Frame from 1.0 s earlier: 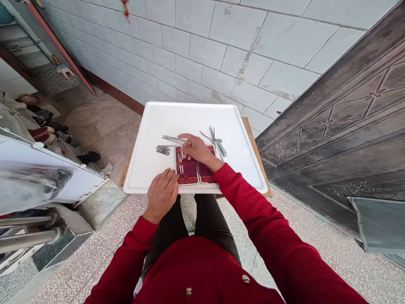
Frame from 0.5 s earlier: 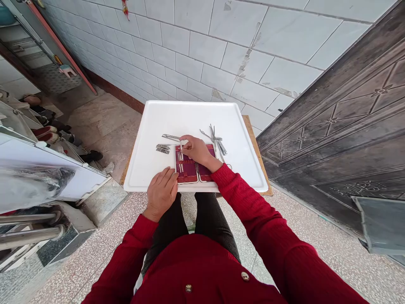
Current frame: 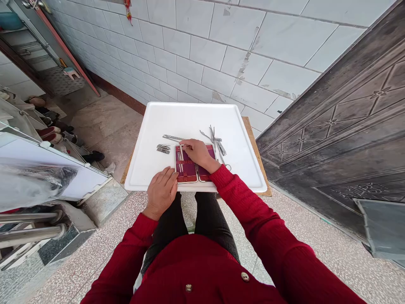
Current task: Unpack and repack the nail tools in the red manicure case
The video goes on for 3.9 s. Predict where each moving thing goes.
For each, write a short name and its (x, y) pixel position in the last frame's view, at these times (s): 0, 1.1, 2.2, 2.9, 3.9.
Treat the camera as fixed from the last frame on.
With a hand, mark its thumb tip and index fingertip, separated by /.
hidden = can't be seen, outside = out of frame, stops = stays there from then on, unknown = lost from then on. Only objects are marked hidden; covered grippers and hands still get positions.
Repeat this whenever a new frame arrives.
slim metal manicure tool: (182, 155) (183, 162) stops
right hand: (185, 147)/(178, 145) (189, 162)/(183, 161) (190, 169)/(184, 170) (187, 151)/(181, 153) (186, 140)/(183, 143)

